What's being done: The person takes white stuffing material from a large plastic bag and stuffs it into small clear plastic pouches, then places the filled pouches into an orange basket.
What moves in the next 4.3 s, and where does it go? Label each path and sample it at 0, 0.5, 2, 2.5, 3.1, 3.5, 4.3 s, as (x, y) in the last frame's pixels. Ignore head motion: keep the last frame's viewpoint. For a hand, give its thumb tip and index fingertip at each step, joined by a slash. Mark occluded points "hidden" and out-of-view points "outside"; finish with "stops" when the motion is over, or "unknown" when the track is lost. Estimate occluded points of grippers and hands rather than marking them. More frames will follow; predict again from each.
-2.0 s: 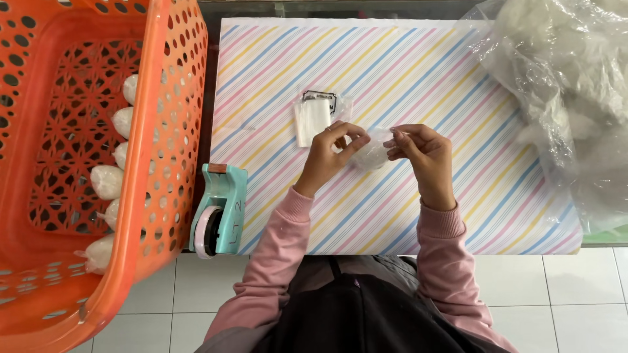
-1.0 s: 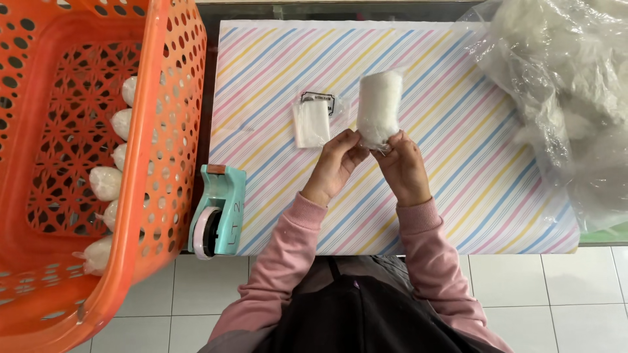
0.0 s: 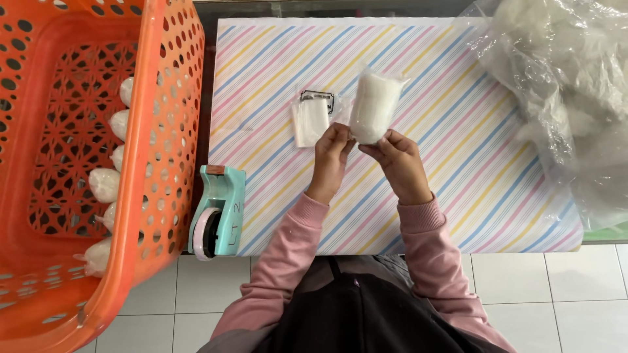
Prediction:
small clear pouch filled with white stuffing: (374, 108) (379, 162) (354, 171) (364, 176) (360, 168) (360, 166) (367, 171)
left hand: (345, 130)/(348, 139) (357, 155)/(352, 152) (364, 148)/(353, 145) (354, 166)/(363, 157) (372, 136)/(369, 131) (365, 142)/(365, 141) (374, 160)/(376, 140)
right hand: (377, 141)/(372, 138) (372, 151)/(372, 148) (368, 146)/(372, 143) (371, 142)/(374, 140) (382, 139)/(384, 141) (371, 138)/(379, 139) (373, 147)/(386, 141)

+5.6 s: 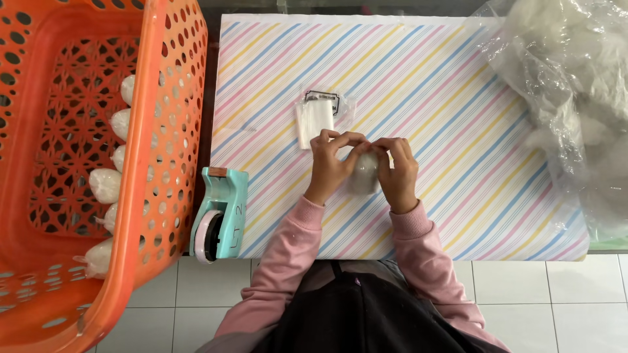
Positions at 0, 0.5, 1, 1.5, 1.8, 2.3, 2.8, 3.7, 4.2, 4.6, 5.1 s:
small clear pouch filled with white stuffing: (365, 173) (360, 172) (361, 173) (363, 168) (364, 166) (361, 173) (357, 169) (359, 170) (363, 156) (365, 143) (365, 153)
left hand: (370, 148)/(367, 144) (365, 148)/(362, 145) (368, 144)/(365, 143) (373, 143)/(368, 142) (370, 143)/(367, 143) (371, 147)/(368, 146) (368, 140)/(367, 139) (366, 143)/(362, 139) (360, 130)/(350, 134) (362, 125)/(352, 128) (374, 144)/(369, 127)
right hand: (380, 143)/(377, 145) (375, 143)/(374, 143) (370, 147)/(373, 142) (381, 144)/(375, 140) (376, 147)/(374, 150) (370, 155)/(375, 149) (378, 142)/(371, 144) (370, 151)/(373, 138) (372, 143)/(367, 148) (375, 143)/(369, 150) (382, 143)/(384, 141)

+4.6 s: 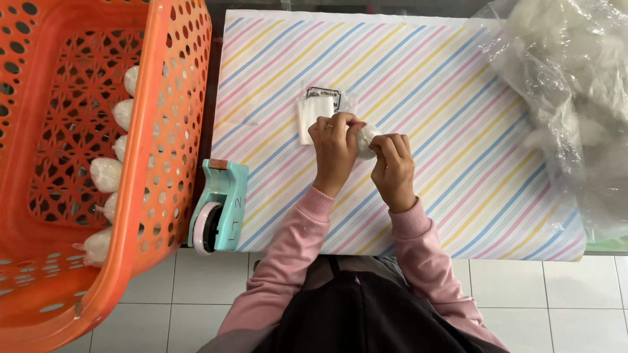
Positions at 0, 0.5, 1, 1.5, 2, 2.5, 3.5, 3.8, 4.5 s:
small clear pouch filled with white stuffing: (366, 141) (366, 151) (359, 158) (365, 160) (363, 164) (362, 162) (363, 160) (367, 160) (370, 166)
left hand: (363, 123)/(353, 126) (375, 142)/(370, 125) (371, 142)/(370, 136) (371, 158)/(370, 137) (370, 159)/(365, 149) (368, 158)/(362, 149) (370, 143)/(368, 142) (372, 145)/(371, 145) (380, 146)/(379, 147)
right hand: (376, 141)/(369, 148) (382, 142)/(384, 139) (370, 155)/(374, 149) (370, 151)/(376, 147) (373, 153)/(375, 146) (371, 154)/(367, 151) (374, 149)/(372, 143) (376, 153)/(374, 147) (377, 159)/(379, 156)

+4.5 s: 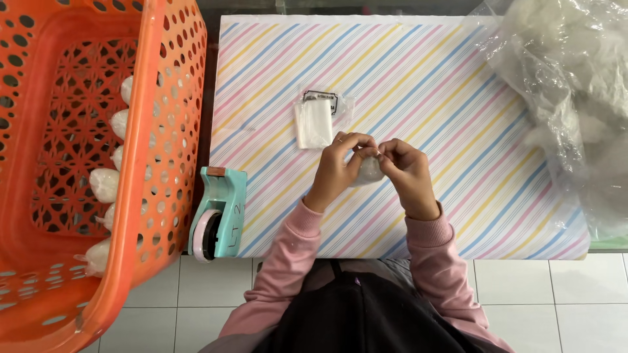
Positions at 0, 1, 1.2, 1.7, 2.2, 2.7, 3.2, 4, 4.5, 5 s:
small clear pouch filled with white stuffing: (368, 168) (361, 165) (363, 165) (364, 157) (370, 144) (367, 149) (202, 169) outside (29, 245) (67, 219)
left hand: (377, 148)/(377, 149) (369, 146)/(366, 149) (373, 150)/(369, 149) (374, 148)/(370, 144) (371, 120)/(364, 125) (376, 132)/(375, 126) (235, 179)/(209, 153) (49, 239)/(44, 200) (43, 223)/(48, 203) (52, 218)/(51, 208)
right hand: (375, 161)/(377, 157) (377, 153)/(375, 150) (379, 150)/(376, 149) (379, 150)/(379, 147) (382, 138)/(381, 145) (365, 157)/(376, 119) (224, 154)/(218, 94) (102, 224)/(76, 204) (103, 226)/(115, 210) (95, 202)/(106, 193)

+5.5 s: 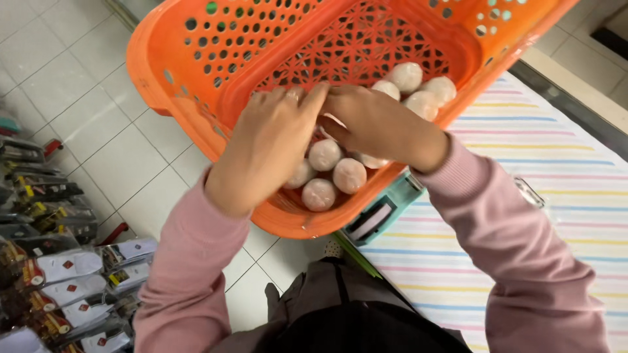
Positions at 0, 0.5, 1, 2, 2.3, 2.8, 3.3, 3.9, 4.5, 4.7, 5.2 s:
empty small clear plastic pouch: hidden hidden hidden hidden hidden hidden (500, 199) (500, 204) (542, 251) (563, 265) (523, 257)
left hand: (317, 127)/(324, 114) (459, 226)/(497, 204) (470, 207)/(466, 202) (490, 200)/(493, 199) (493, 205)/(497, 204) (489, 204)/(491, 203) (479, 205)/(485, 195) (477, 203)/(477, 197) (462, 212)/(474, 203) (471, 214)/(482, 201) (535, 256)/(533, 248)
right hand: (331, 145)/(328, 129) (469, 223)/(471, 214) (479, 216)/(482, 212) (490, 212)/(494, 207) (491, 209)/(495, 207) (487, 212)/(490, 212) (491, 213)/(492, 214) (518, 231)/(518, 230) (599, 262)/(609, 269) (601, 267)/(616, 265) (542, 263)/(559, 247)

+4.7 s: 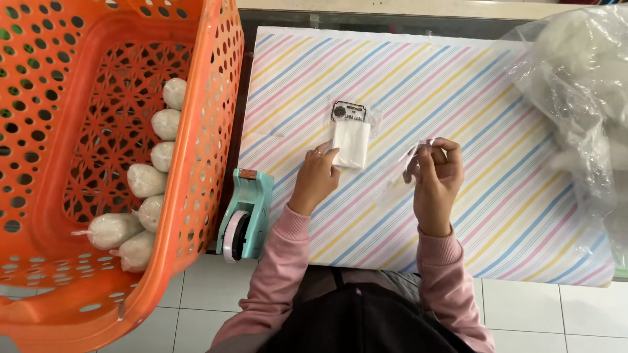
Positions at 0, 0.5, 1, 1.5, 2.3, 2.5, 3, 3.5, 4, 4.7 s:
empty small clear plastic pouch: (400, 167) (372, 180) (378, 170) (387, 164) (381, 169) (385, 156) (381, 169) (382, 172) (383, 165) (396, 162)
left hand: (338, 165)/(342, 148) (375, 174)/(375, 167) (377, 157)/(373, 169) (379, 156)/(366, 163) (362, 157)/(361, 149) (378, 159)/(371, 151) (370, 157)/(370, 150) (389, 178)/(383, 163) (361, 156)/(368, 150) (383, 169)/(389, 166)
right hand: (420, 151)/(430, 142) (387, 175)/(388, 155) (388, 169)/(388, 155) (389, 171)/(394, 161) (408, 161)/(408, 152) (386, 163)/(387, 168) (399, 160)/(397, 176) (388, 163)/(395, 162) (381, 165)/(379, 176) (516, 152)/(550, 135)

